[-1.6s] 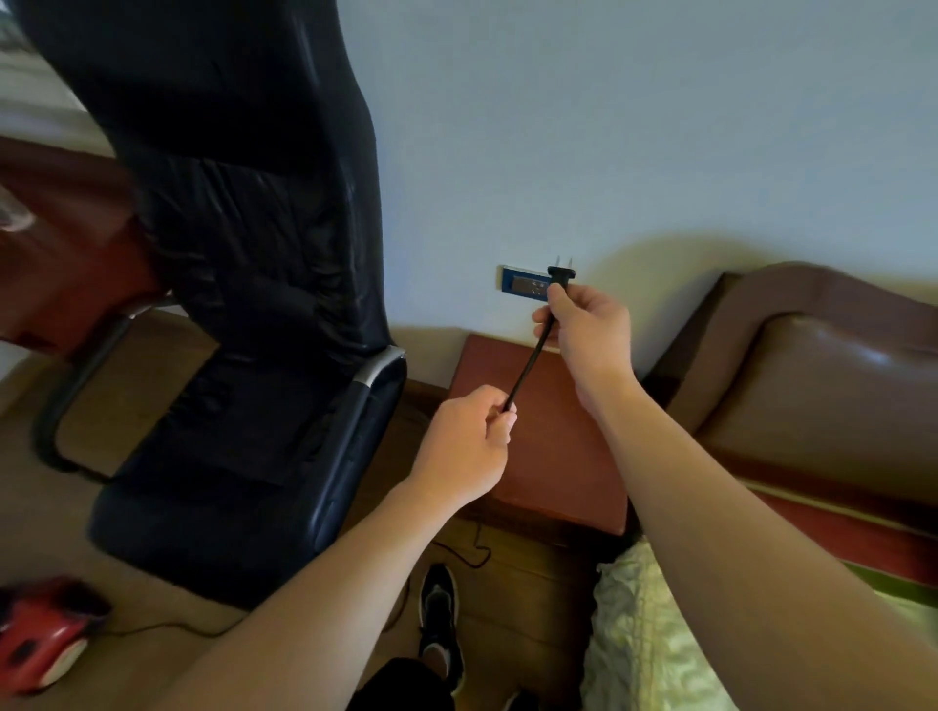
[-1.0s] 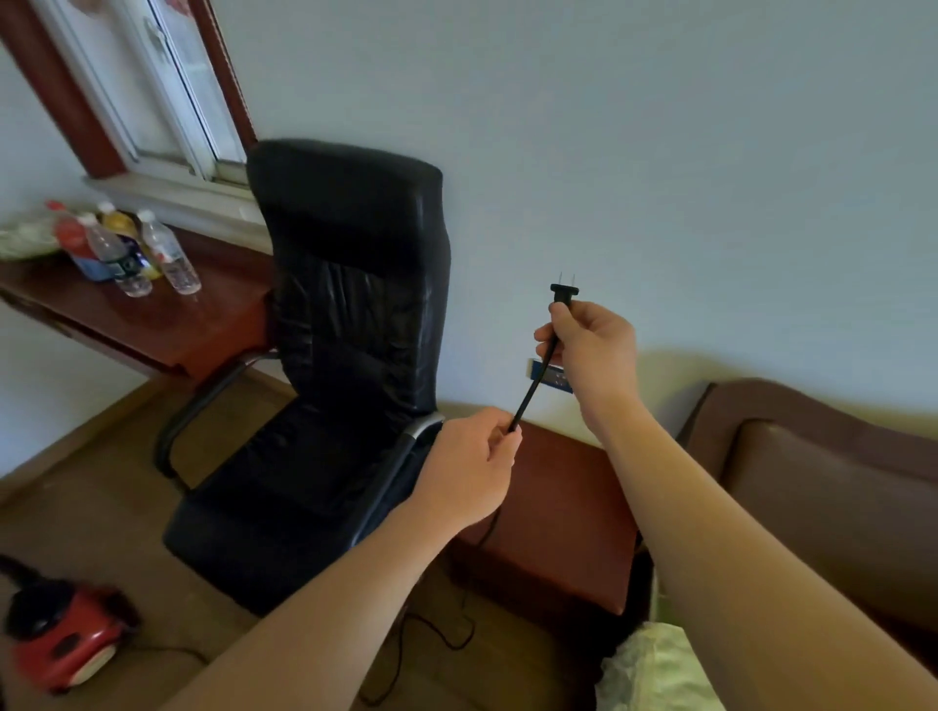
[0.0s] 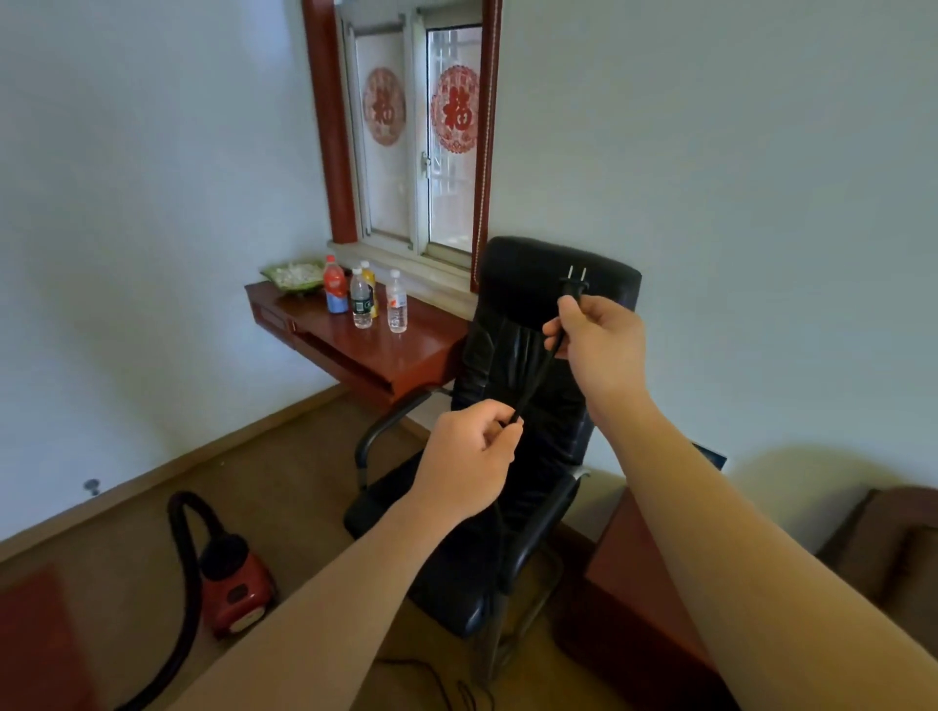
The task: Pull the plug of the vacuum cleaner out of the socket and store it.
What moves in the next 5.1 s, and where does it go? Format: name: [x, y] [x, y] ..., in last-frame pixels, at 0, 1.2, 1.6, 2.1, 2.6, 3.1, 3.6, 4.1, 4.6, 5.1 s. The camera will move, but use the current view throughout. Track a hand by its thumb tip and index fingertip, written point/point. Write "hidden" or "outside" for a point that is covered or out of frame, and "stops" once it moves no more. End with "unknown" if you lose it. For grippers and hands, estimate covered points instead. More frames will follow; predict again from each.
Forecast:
black power plug with cord: [573, 289] [189, 256] [51, 286] outside [11, 262] [108, 244] [107, 250] [55, 276] [82, 309] [139, 380]
left hand: [513, 419]/[520, 427] [189, 403]/[203, 405] [52, 441]/[71, 440] outside [13, 379]/[24, 380] [119, 329]/[127, 329] [127, 324]/[136, 321] [65, 345]/[70, 343] [97, 367]/[102, 366] [151, 420]/[156, 419]
right hand: [570, 300]/[550, 316] [188, 268]/[178, 282] [49, 297]/[33, 310] outside [7, 270]/outside [109, 251]/[102, 258] [109, 257]/[105, 257] [55, 281]/[53, 285] [82, 314]/[77, 317] [140, 385]/[137, 390]

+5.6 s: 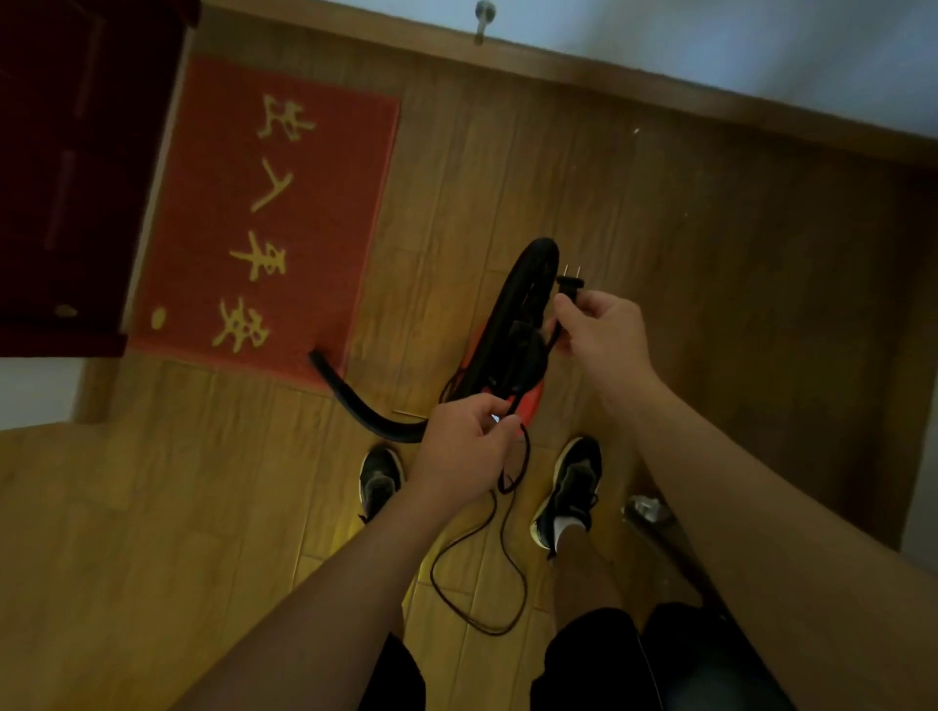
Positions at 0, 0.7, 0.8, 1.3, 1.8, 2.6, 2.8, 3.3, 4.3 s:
black power plug with cord: [569, 287] [538, 327] stops
left hand: [516, 411]/[521, 416] [511, 408]/[515, 413] [509, 405]/[513, 406] [507, 394]/[509, 397] [507, 396]/[507, 394] [505, 396]/[503, 392] [509, 403]/[503, 393] [507, 405]/[504, 390] [500, 373]/[487, 368]
right hand: [560, 299]/[546, 309] [534, 333]/[526, 339] [534, 333]/[525, 340] [526, 326]/[521, 326] [525, 324]/[521, 324] [517, 350]/[512, 353] [516, 349]/[511, 363] [514, 350]/[512, 364] [515, 348]/[501, 361]

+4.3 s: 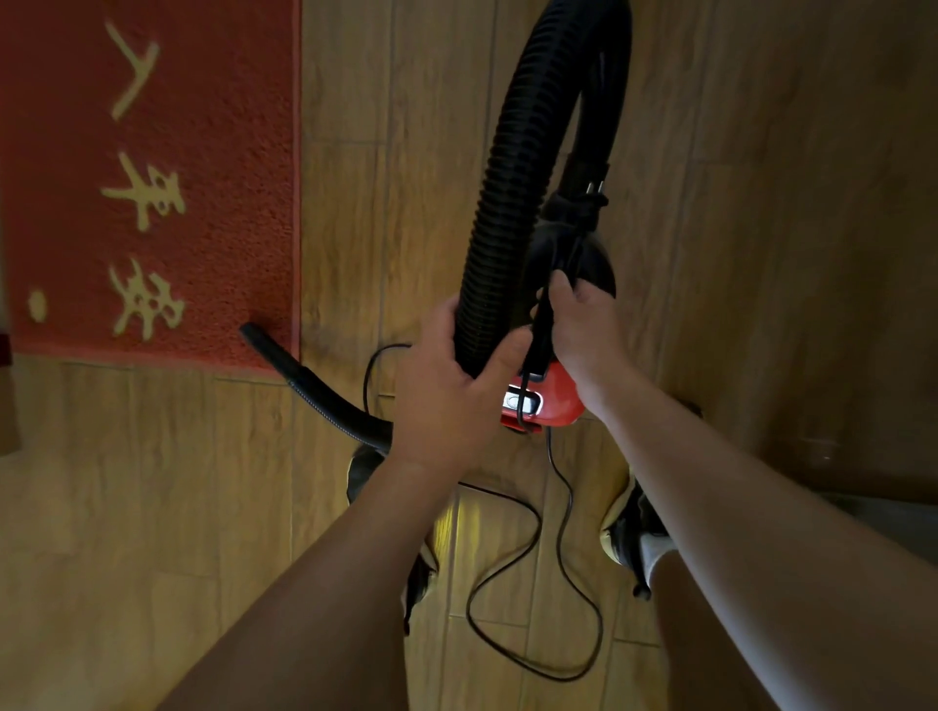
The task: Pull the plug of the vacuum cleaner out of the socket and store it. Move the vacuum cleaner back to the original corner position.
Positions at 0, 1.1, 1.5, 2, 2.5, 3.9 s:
black power plug with cord: [588, 210] outside hidden hidden hidden hidden
red and black vacuum cleaner with hose: [542, 330] [441, 298] hidden hidden hidden hidden
left hand: [527, 329]/[498, 321] [301, 228]/[259, 183] unknown
right hand: [552, 270]/[527, 301] [494, 162]/[451, 222] unknown

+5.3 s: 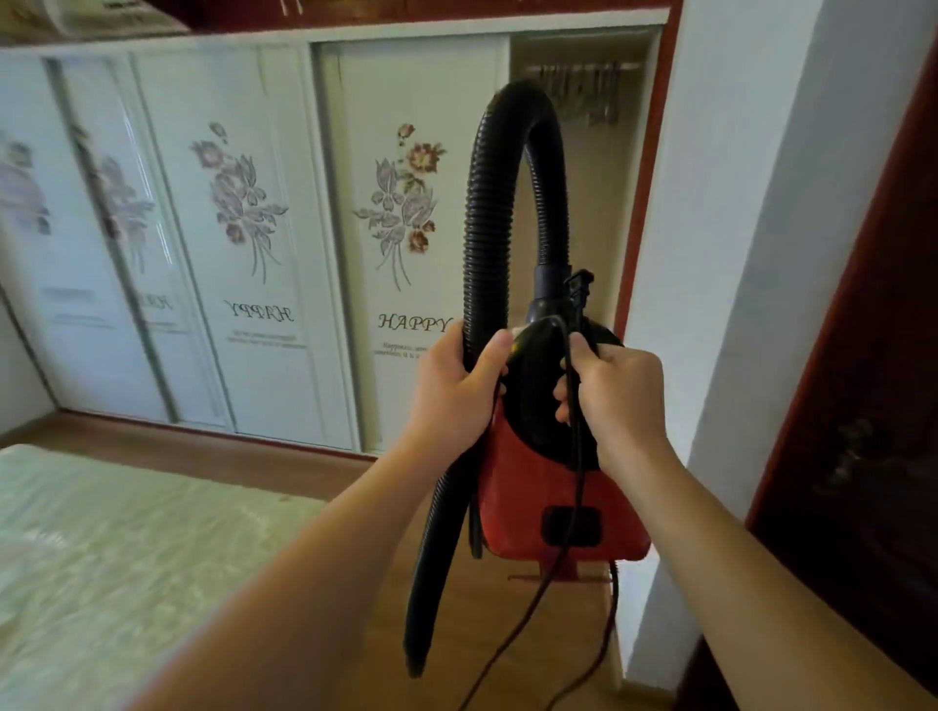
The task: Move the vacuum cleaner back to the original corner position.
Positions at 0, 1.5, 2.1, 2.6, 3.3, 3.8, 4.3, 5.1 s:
black power plug with cord: [579, 286] [354, 245] [350, 240] [322, 237] [262, 236] [216, 232] [155, 240] [76, 238]
red and black vacuum cleaner with hose: [554, 447] [361, 305] [364, 284] [340, 274] [281, 270] [244, 263] [186, 270] [101, 267]
left hand: [501, 331]/[498, 352] [331, 267]/[328, 275] [338, 254]/[337, 258] [314, 248]/[312, 256] [252, 253]/[253, 254] [217, 243]/[213, 249] [152, 252]/[153, 255] [69, 253]/[71, 252]
right hand: [575, 335]/[554, 376] [358, 264]/[355, 281] [355, 255]/[355, 265] [329, 251]/[330, 261] [268, 249]/[271, 258] [226, 245]/[231, 254] [166, 250]/[171, 261] [86, 249]/[90, 258]

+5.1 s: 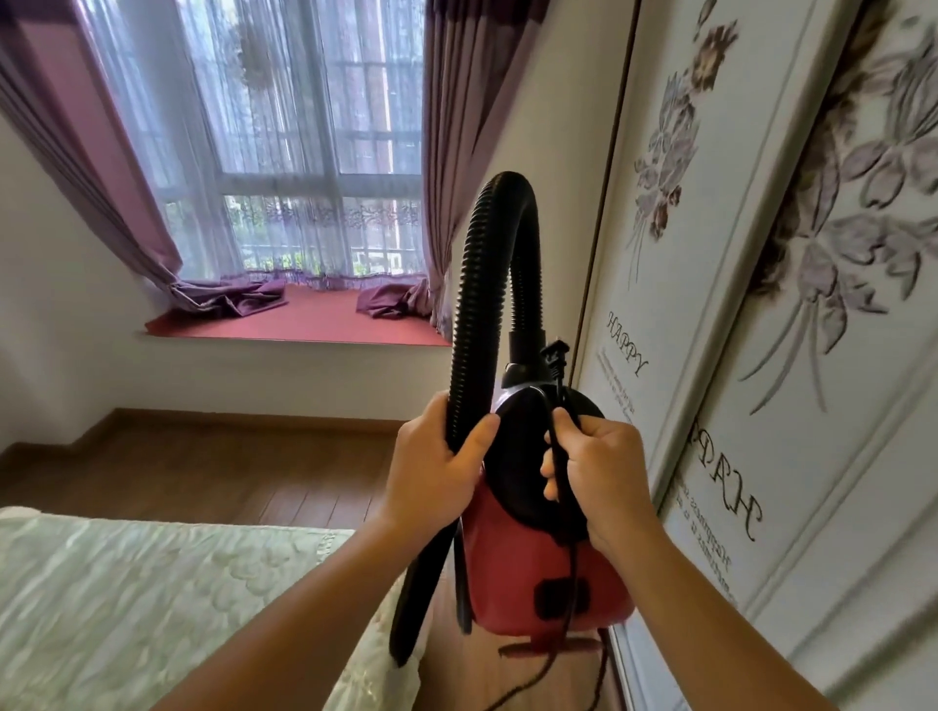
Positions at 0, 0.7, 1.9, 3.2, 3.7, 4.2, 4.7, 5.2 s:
black power plug with cord: [555, 356] [543, 259] [542, 262] [547, 385] [547, 412] [544, 423] stops
red and black vacuum cleaner with hose: [536, 516] [535, 344] [536, 298] [545, 401] [541, 428] [539, 440] stops
left hand: [488, 415]/[478, 426] [506, 292]/[502, 295] [521, 277]/[520, 278] [531, 390]/[531, 395] [531, 415]/[531, 419] [529, 427]/[529, 430] stops
right hand: [556, 408]/[543, 450] [541, 287]/[533, 309] [540, 277]/[537, 289] [547, 394]/[544, 399] [546, 421]/[542, 427] [543, 433]/[539, 437] stops

